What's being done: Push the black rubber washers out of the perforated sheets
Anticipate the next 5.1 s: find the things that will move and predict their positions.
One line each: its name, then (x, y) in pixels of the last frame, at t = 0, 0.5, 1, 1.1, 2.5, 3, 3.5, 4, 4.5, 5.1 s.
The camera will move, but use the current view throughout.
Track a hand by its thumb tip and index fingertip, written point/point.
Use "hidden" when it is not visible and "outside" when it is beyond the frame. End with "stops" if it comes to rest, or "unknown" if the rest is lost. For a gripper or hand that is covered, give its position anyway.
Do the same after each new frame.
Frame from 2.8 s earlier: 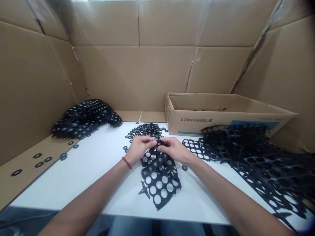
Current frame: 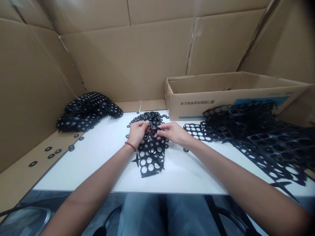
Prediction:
black perforated rubber sheet with open holes: (152, 152) (154, 148) (156, 150) (155, 149) (160, 146) (157, 139) (162, 145) (158, 138) (158, 142) (157, 138)
left hand: (150, 121)/(151, 129) (145, 124)/(145, 125) (157, 131)/(160, 130) (156, 129)/(158, 132) (155, 129)/(154, 137) (143, 121)/(141, 124) (155, 131)/(158, 132) (141, 121)/(142, 116) (157, 130)/(160, 126) (138, 115)/(140, 119)
right hand: (157, 133)/(156, 135) (159, 128)/(161, 133) (159, 131)/(158, 134) (159, 132)/(156, 133) (157, 133)/(157, 137) (159, 128)/(163, 132) (157, 133)/(154, 136) (162, 131)/(159, 132) (161, 132)/(159, 134) (157, 127)/(159, 130)

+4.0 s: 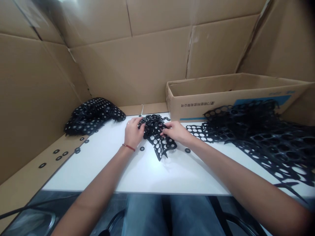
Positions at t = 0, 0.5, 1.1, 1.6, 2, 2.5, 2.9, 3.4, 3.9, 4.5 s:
black perforated rubber sheet with open holes: (159, 140) (160, 143) (159, 139) (163, 137) (161, 140) (158, 139) (157, 137) (156, 138) (154, 143) (155, 134)
left hand: (142, 123)/(144, 118) (159, 131)/(161, 128) (140, 118)/(142, 121) (143, 124)/(145, 121) (157, 130)/(158, 130) (140, 120)/(144, 125) (142, 126)/(145, 125) (160, 131)/(161, 125) (156, 128)/(157, 131) (136, 118)/(140, 122)
right hand: (164, 132)/(161, 134) (162, 133)/(161, 136) (158, 129)/(160, 131) (162, 126)/(163, 130) (160, 131)/(156, 132) (159, 129)/(157, 129) (162, 132)/(160, 132) (161, 131)/(159, 134) (158, 132)/(165, 137) (161, 126)/(162, 129)

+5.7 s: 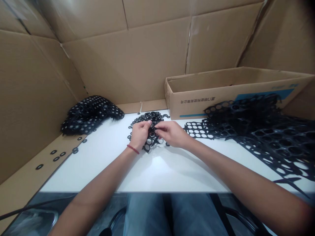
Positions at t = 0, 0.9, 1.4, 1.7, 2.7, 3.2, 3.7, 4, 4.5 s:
black perforated rubber sheet with open holes: (153, 138) (154, 135) (153, 137) (156, 128) hidden hidden hidden hidden hidden
white pen-shaped tool: hidden hidden hidden hidden (185, 135) (185, 135) (185, 135) (182, 132) (177, 127)
left hand: (152, 122)/(150, 131) (156, 125)/(158, 122) (151, 122)/(152, 131) (133, 118)/(137, 124) (147, 129)/(141, 123) (147, 127)/(145, 123) (146, 127)/(144, 122) stops
right hand: (156, 132)/(157, 136) (156, 124)/(158, 127) (156, 127)/(158, 128) (170, 117)/(171, 117) unknown

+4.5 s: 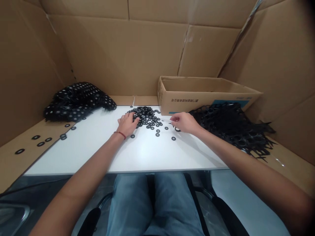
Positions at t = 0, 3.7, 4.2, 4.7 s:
black rubber sheet filled with washers: hidden (168, 91) (161, 131) (155, 132)
white pen-shaped tool: (167, 121) hidden (175, 128) (180, 130)
left hand: (138, 117)/(136, 113) (148, 33)/(148, 28) (137, 116)/(140, 111) (135, 130)/(141, 128)

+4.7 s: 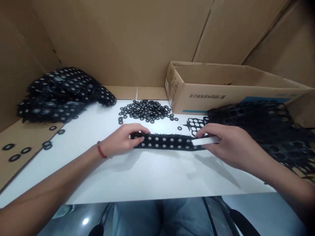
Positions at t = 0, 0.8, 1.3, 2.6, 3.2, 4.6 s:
black rubber sheet filled with washers: (170, 142) (172, 146) (175, 154) (172, 160) (174, 160) (164, 156)
white pen-shaped tool: (206, 141) (195, 147) (234, 150) hidden (181, 134) (166, 132)
left hand: (143, 138)/(150, 136) (145, 148)/(147, 148) (145, 150)/(143, 140) (141, 152)/(137, 144) (144, 148)/(144, 141) (140, 145)/(139, 144)
right hand: (208, 142)/(198, 140) (197, 149)/(195, 145) (206, 144)/(198, 144) unknown

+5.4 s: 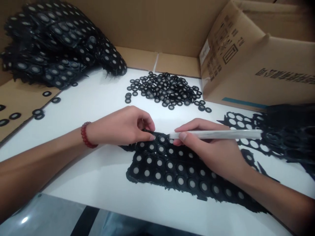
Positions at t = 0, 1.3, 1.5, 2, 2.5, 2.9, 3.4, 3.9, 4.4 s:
black rubber sheet filled with washers: (191, 170) (193, 168) (192, 167) (195, 169) (197, 171) (199, 172) stops
white pen-shaped tool: (215, 134) (212, 137) (210, 140) (232, 139) (223, 139) (221, 139) (213, 144) (241, 149) (234, 147)
left hand: (155, 137)/(152, 135) (159, 138)/(156, 140) (159, 137)/(158, 140) (160, 136)/(158, 136) (167, 138)/(162, 139) (171, 139)/(165, 141) (173, 139)/(167, 141) (178, 141)/(170, 142) (179, 142)/(173, 144)
right hand: (180, 133)/(177, 134) (177, 135)/(173, 137) (175, 137)/(171, 141) (193, 135)/(189, 137) (190, 138)/(190, 142) (188, 139)/(187, 142) (184, 141)/(184, 150) (202, 144)/(204, 147) (199, 143)/(196, 148)

